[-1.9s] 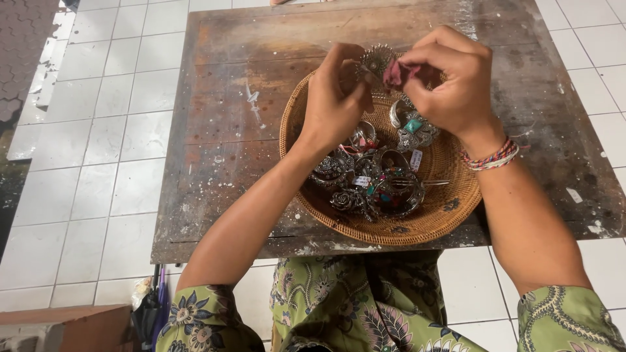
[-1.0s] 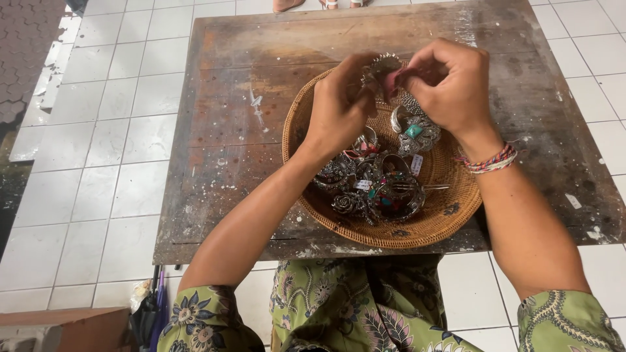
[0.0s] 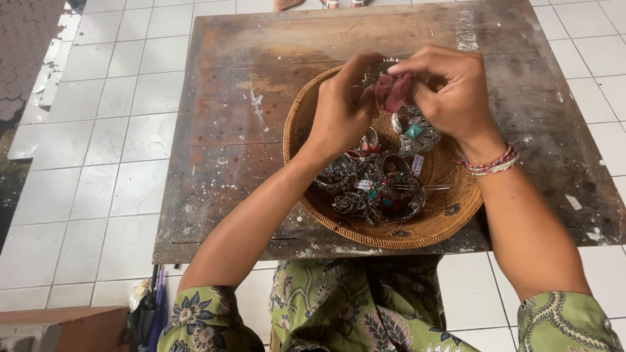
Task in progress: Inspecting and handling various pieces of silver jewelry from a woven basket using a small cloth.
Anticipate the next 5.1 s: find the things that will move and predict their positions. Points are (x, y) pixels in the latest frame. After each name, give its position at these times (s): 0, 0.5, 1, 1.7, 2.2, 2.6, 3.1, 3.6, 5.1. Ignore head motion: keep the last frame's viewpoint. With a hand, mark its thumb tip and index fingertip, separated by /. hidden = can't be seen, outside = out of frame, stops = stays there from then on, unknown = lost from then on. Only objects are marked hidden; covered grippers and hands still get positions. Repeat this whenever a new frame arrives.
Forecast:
left hand: (371, 97)/(385, 63) (375, 93)/(385, 63) (376, 96)/(387, 66) (377, 97)/(385, 65) (377, 95)/(384, 66) (370, 96)/(383, 65) (375, 95)/(384, 68) (379, 97)/(389, 70) (398, 90)/(392, 75)
right hand: (400, 76)/(391, 74) (394, 80)/(392, 80) (408, 87)/(406, 82) (407, 88)/(402, 82) (408, 86)/(398, 79) (395, 85)/(392, 86) (408, 71)/(413, 75) (407, 81)/(398, 75) (385, 84)/(405, 87)

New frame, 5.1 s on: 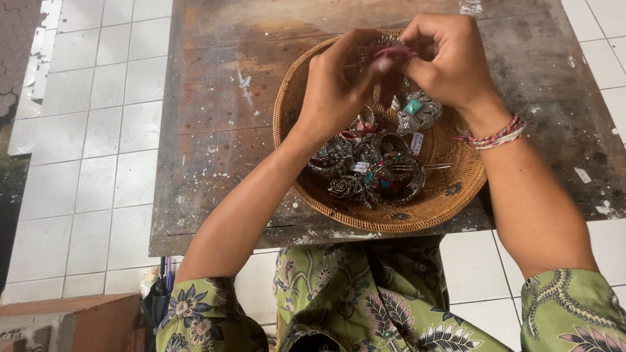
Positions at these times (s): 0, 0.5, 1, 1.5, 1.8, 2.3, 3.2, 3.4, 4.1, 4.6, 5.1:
ornate round silver jewelry piece: (381, 46) (381, 45) (379, 47) (377, 48) (377, 49) (376, 50) (376, 52) (377, 52) (385, 31) (372, 43) (390, 20)
small maroon cloth: (391, 63) (390, 62) (385, 64) (383, 67) (385, 69) (383, 70) (383, 72) (382, 69) (395, 41) (391, 29) (394, 39)
left hand: (393, 61)/(386, 44) (389, 61)/(383, 46) (371, 61)/(380, 46) (364, 68)/(376, 46) (370, 73)/(381, 50) (362, 69)/(374, 52) (364, 72)/(375, 53) (363, 71)/(373, 61) (388, 48)/(392, 44) (351, 6)/(388, 21) (377, 8)/(386, 43)
right hand: (379, 56)/(402, 58) (380, 59)/(404, 62) (377, 63)/(396, 64) (372, 66)/(392, 66) (379, 64)/(396, 60) (373, 68)/(388, 67) (383, 70)/(392, 69) (372, 70)/(387, 70) (389, 38)/(395, 39) (383, 20)/(393, 30) (387, 26)/(401, 32)

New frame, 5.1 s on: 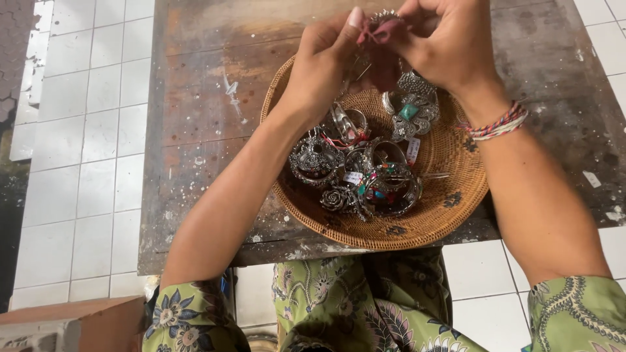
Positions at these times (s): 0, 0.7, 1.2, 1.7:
ornate round silver jewelry piece: (377, 24) (368, 49) (362, 54) (342, 39)
small maroon cloth: (383, 41) (390, 41) (397, 52) (392, 54)
left hand: (360, 12)/(373, 48) (369, 36)/(377, 72) (353, 33)/(373, 54) (355, 31)/(355, 19)
right hand: (375, 28)/(392, 33) (380, 32)/(406, 47) (380, 36)/(416, 58) (376, 54)/(388, 55)

